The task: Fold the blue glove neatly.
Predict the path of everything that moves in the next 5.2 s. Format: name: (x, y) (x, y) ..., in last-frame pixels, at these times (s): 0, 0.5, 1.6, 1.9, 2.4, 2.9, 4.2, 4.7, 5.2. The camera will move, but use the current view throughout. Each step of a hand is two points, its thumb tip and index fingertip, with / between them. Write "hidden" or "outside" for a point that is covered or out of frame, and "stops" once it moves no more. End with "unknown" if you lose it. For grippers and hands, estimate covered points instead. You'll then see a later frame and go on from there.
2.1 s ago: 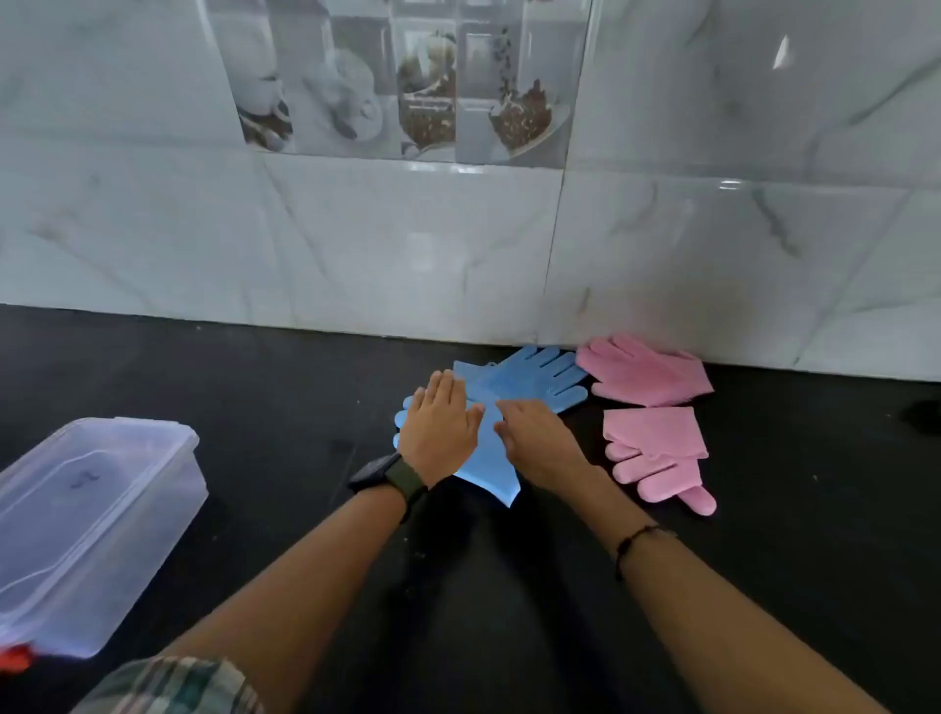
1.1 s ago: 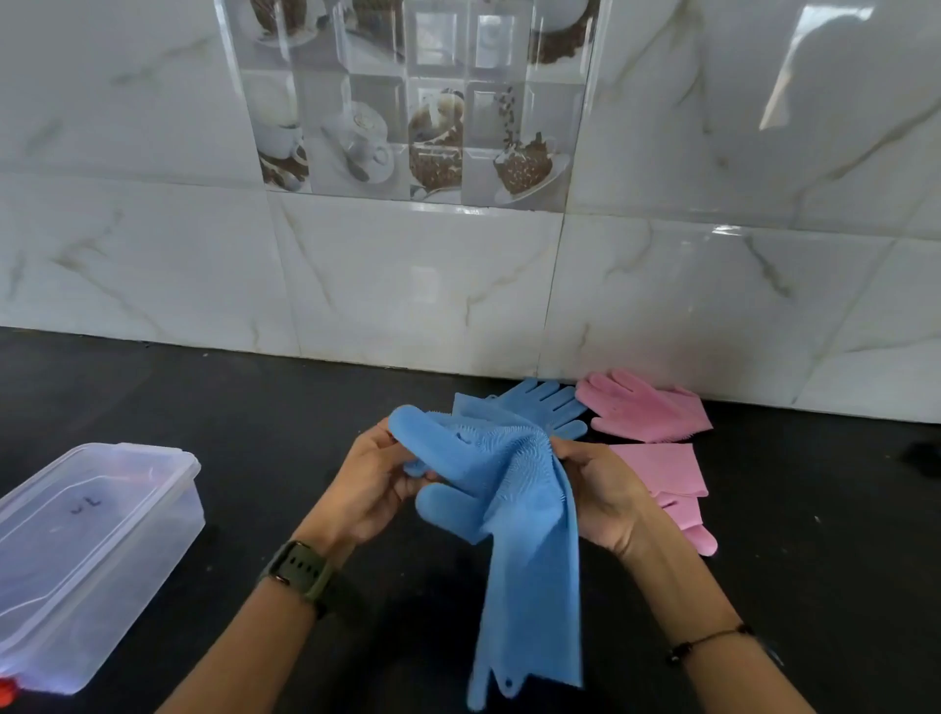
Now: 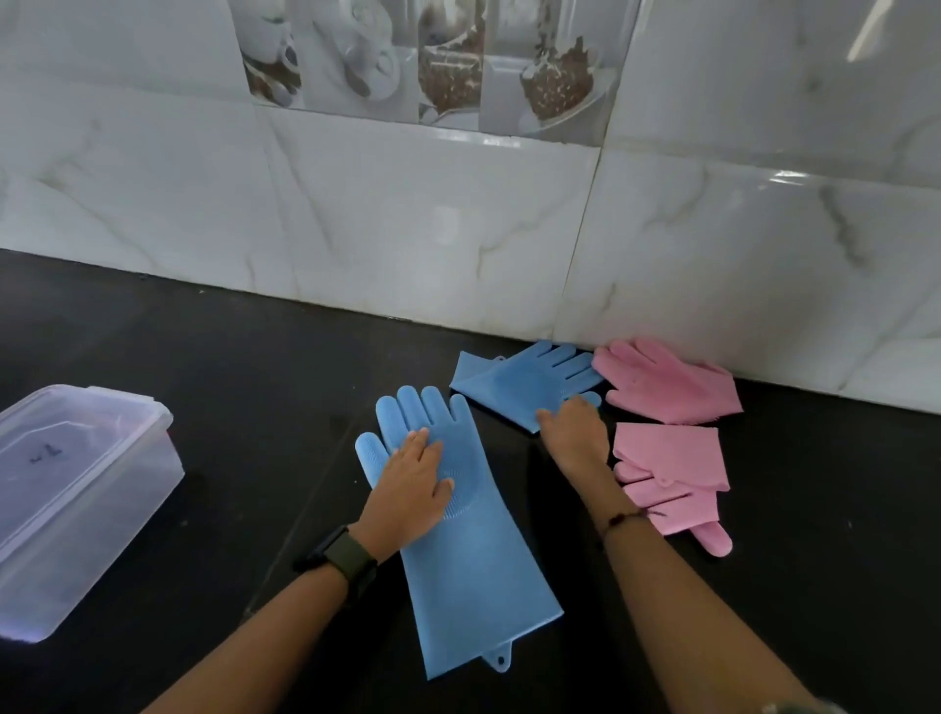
blue silicone glove: (463, 530) (463, 530) (463, 530) (463, 530) (411, 591) (515, 599) hidden hidden (441, 518)
blue silicone glove: (522, 383) (529, 370) (410, 523) (423, 518) (426, 524) (408, 539) (411, 619) (411, 622) (369, 487)
left hand: (448, 472)/(438, 434) (546, 428)/(514, 374) (404, 475)/(414, 442) (408, 465)/(422, 457) (404, 431)/(414, 406) (408, 457)/(415, 441) (390, 598)/(378, 513) (378, 640)/(423, 627) (378, 515)/(388, 511)
right hand: (546, 411)/(568, 410) (561, 357)/(562, 340) (477, 410)/(471, 405) (444, 426)/(469, 419) (470, 428)/(479, 415) (477, 496)/(450, 443) (509, 601)/(505, 555) (536, 633)/(490, 605) (498, 491)/(483, 496)

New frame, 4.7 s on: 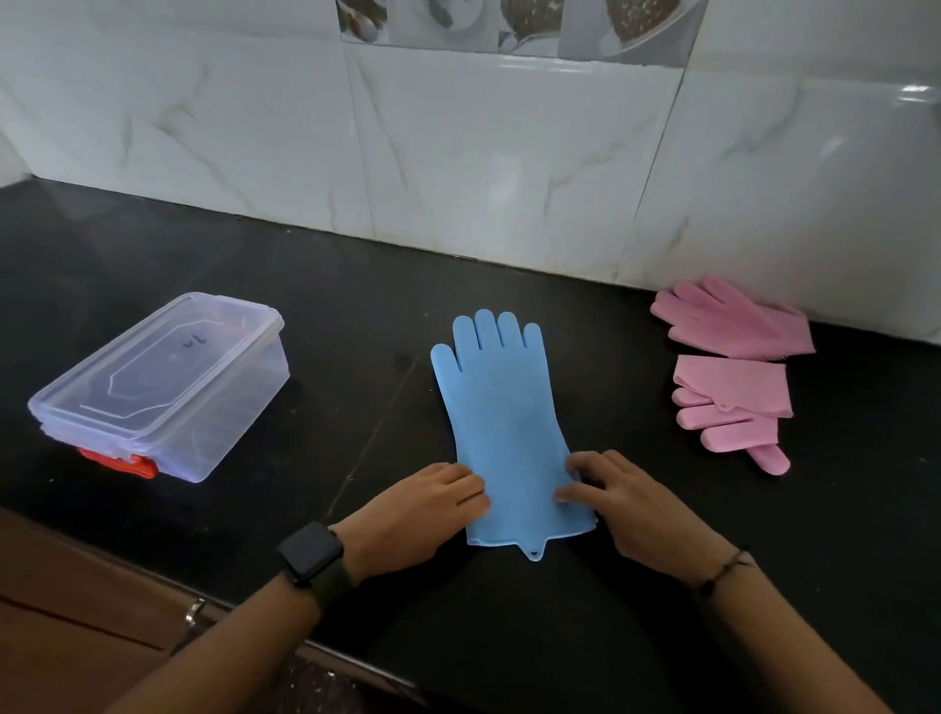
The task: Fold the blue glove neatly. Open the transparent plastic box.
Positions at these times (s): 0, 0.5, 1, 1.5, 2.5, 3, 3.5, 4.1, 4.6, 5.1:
blue silicone glove: hidden (508, 421) (507, 423) (502, 422) (506, 368) (506, 368) (552, 385) (625, 515) (618, 514) (612, 514)
blue silicone glove: (509, 434) (489, 351) (494, 358) (494, 357) hidden hidden hidden hidden hidden hidden
left hand: (455, 510)/(492, 505) (454, 412)/(464, 407) (436, 412)/(443, 388) (441, 424)/(475, 394) (462, 344)/(453, 368) (479, 333)/(435, 352) (536, 349)/(534, 368) (599, 448)/(546, 408) (105, 355)/(74, 356) (90, 417)/(76, 428)
right hand: (591, 521)/(550, 494) (562, 399)/(549, 401) (552, 397)/(560, 382) (590, 445)/(536, 401) (539, 358)/(550, 384) (550, 343)/(571, 354) (593, 346)/(581, 379) (678, 447)/(714, 482) (269, 276)/(308, 327) (237, 306)/(244, 305)

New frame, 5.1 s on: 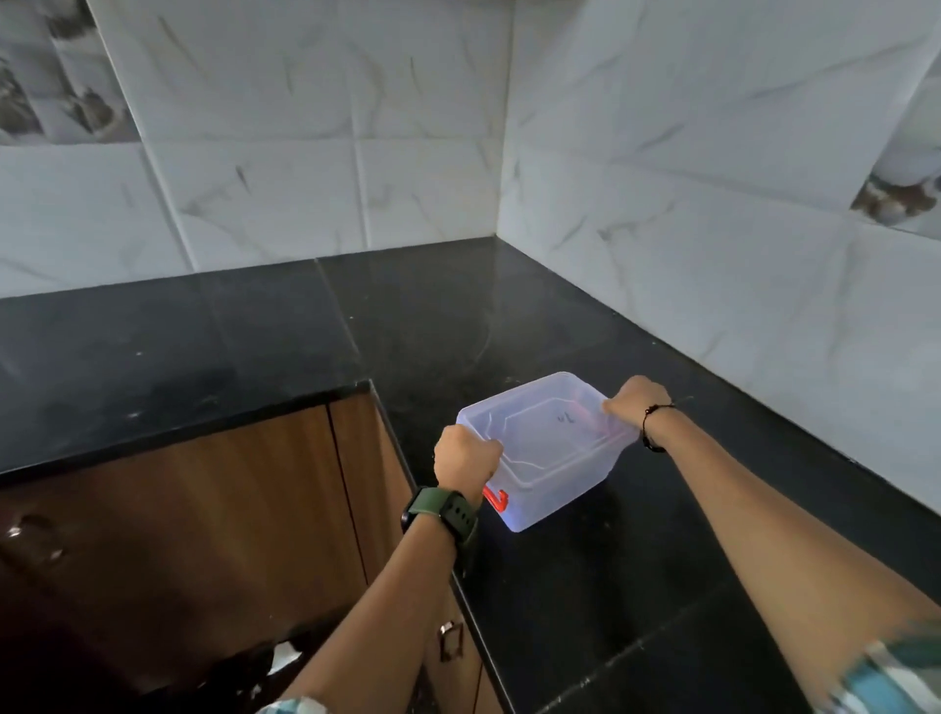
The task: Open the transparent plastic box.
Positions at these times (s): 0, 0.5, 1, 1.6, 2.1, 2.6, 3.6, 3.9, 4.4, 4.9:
transparent plastic box: (551, 465) (759, 543) (819, 647) (820, 655) (827, 657) (831, 659) (839, 670) (857, 673) (883, 710) (876, 704)
transparent plastic lid: (544, 427) (807, 506) (879, 624) (876, 632) (882, 636) (884, 633) (891, 639) (911, 639) (909, 655) (888, 653)
left hand: (492, 445)/(476, 443) (656, 449)/(652, 451) (740, 515)/(727, 509) (738, 528)/(733, 524) (730, 523)/(732, 529) (735, 538)/(733, 529) (744, 555)/(731, 542) (769, 551)/(762, 541) (731, 522)/(760, 539) (707, 634)/(707, 587)
right hand: (612, 409)/(624, 415) (881, 548)/(895, 563) outside outside outside outside outside outside (732, 510)/(755, 505) (712, 539)/(743, 513)

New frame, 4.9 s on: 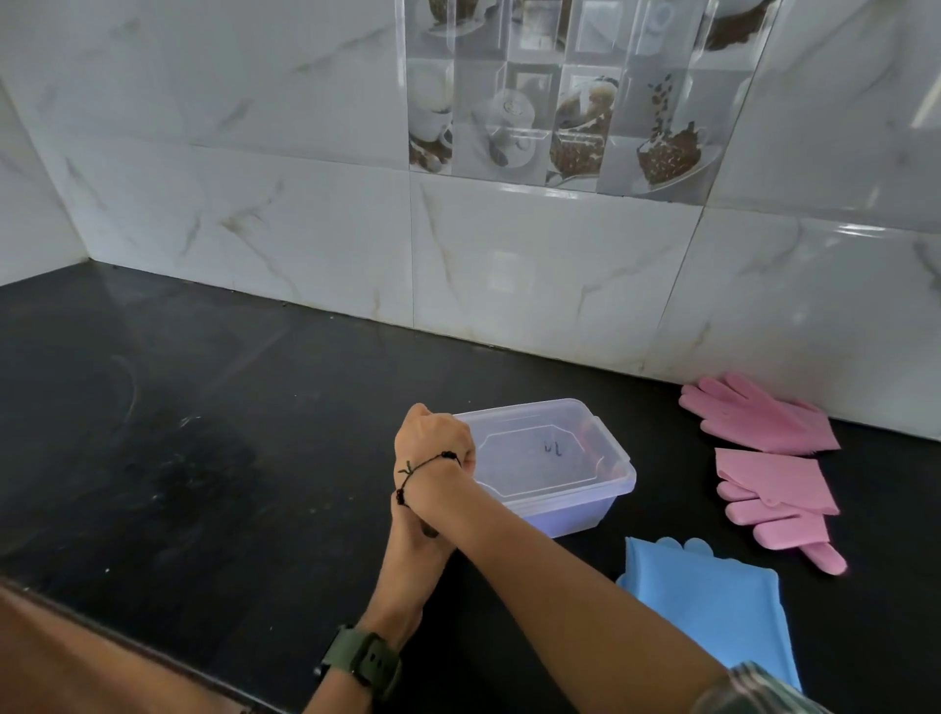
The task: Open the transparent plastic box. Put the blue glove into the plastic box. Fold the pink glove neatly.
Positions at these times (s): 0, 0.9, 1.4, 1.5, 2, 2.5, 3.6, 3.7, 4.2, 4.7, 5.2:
blue silicone glove: (713, 607) (713, 607) (713, 607) (713, 607) (713, 607) (786, 625) (532, 430) (528, 440) (524, 449) stops
transparent plastic box: (541, 489) (520, 462) stops
transparent plastic lid: (529, 455) (562, 418) (530, 547) (502, 600) (496, 598) (497, 560) stops
left hand: (450, 525)/(438, 490) (424, 458)/(423, 431) (429, 507)/(445, 526) (395, 552)/(417, 564) (401, 545)/(394, 525) (665, 570)/(637, 555) (505, 419)/(470, 405) (496, 431)/(468, 420) (497, 430)/(490, 418) (724, 391)/(724, 394) (733, 471)/(747, 462)
right hand: (424, 453)/(435, 420) (485, 346)/(501, 307) (635, 492)/(636, 479) (614, 550)/(611, 543) (570, 553)/(574, 533) (748, 618)/(778, 654) (559, 448)/(560, 436) (557, 452)/(553, 442) (552, 440)/(556, 433) (784, 402)/(778, 400) (819, 483)/(815, 484)

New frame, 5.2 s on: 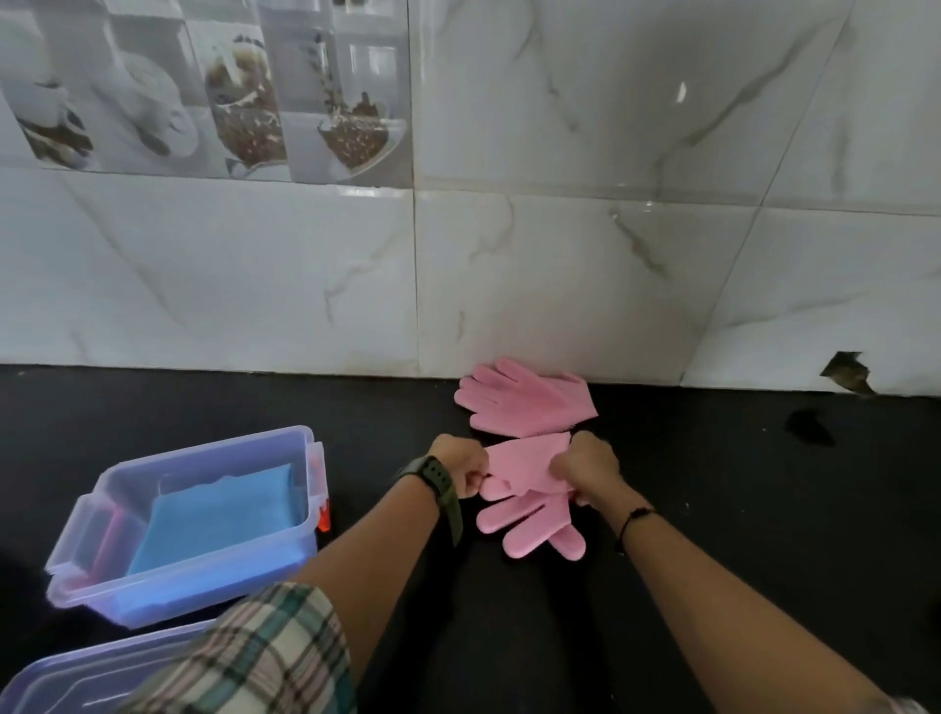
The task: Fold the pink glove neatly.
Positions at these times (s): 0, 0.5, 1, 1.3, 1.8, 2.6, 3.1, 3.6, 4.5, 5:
pink silicone glove: (529, 483) (482, 334) (480, 571) (482, 644) (487, 642) (467, 586) (466, 604) (472, 560) (472, 560) (375, 685)
pink silicone glove: (526, 400) (526, 400) (526, 400) (526, 400) (526, 400) (526, 400) (526, 400) (529, 397) (486, 548) (462, 586)
left hand: (477, 474)/(482, 464) (456, 274)/(453, 271) (432, 621)/(418, 622) (414, 662)/(397, 703) (518, 511)/(541, 544) (437, 506)/(446, 506) (482, 497)/(484, 492) (465, 453)/(482, 462) (458, 452)/(453, 456) (435, 468)/(446, 472)
right hand: (562, 464)/(561, 464) (552, 301)/(557, 300) (554, 616)/(558, 611) (544, 671)/(558, 691) (506, 567)/(499, 555) (515, 587)/(550, 530) (532, 474)/(534, 483) (510, 405)/(511, 406) (518, 471)/(498, 477) (500, 546)/(516, 496)

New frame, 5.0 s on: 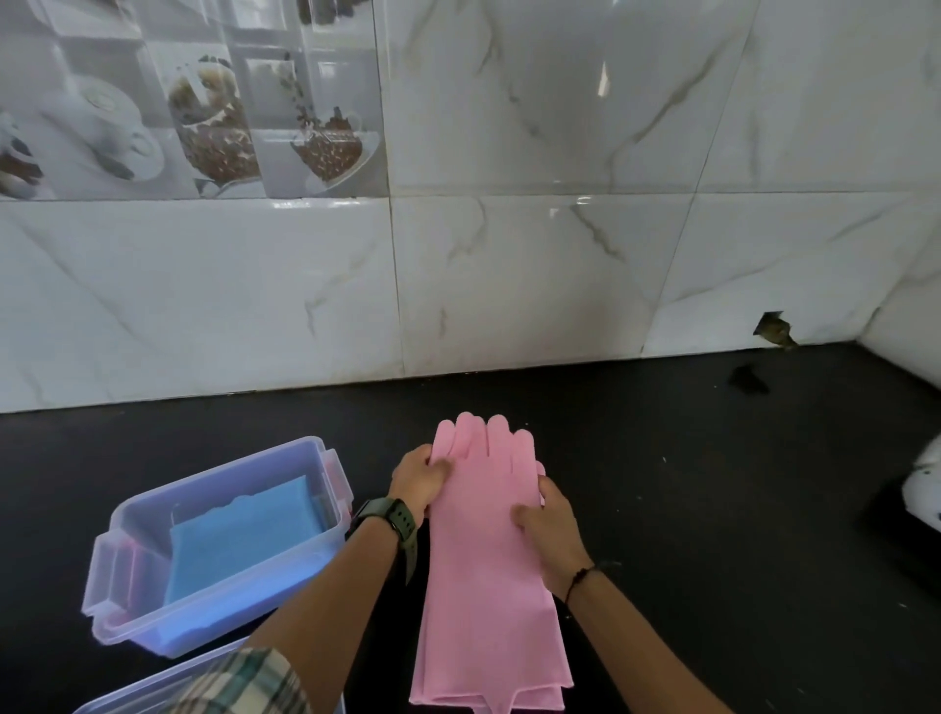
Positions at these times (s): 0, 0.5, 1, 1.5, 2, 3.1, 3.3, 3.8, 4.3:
pink silicone glove: (422, 662) hidden hidden hidden (508, 634) (486, 558) (487, 555) (522, 586) (513, 524)
pink silicone glove: (487, 559) (487, 571) (486, 570) (486, 570) (490, 547) (480, 487) (480, 487) (506, 523) hidden
left hand: (444, 458)/(454, 461) (454, 486)/(424, 460) (429, 541)/(424, 522) (420, 669)/(447, 630) (519, 488)/(500, 488) (429, 575)/(445, 530) (436, 572)/(451, 521) (483, 596)/(495, 552) (473, 507)/(475, 512)
right hand: (516, 518)/(522, 472) (509, 516)/(538, 498) (534, 589)/(543, 549) outside/(526, 698) (568, 599)/(554, 618) (561, 578)/(508, 541) (551, 577)/(508, 550) (576, 576)/(544, 567) (555, 519)/(559, 546)

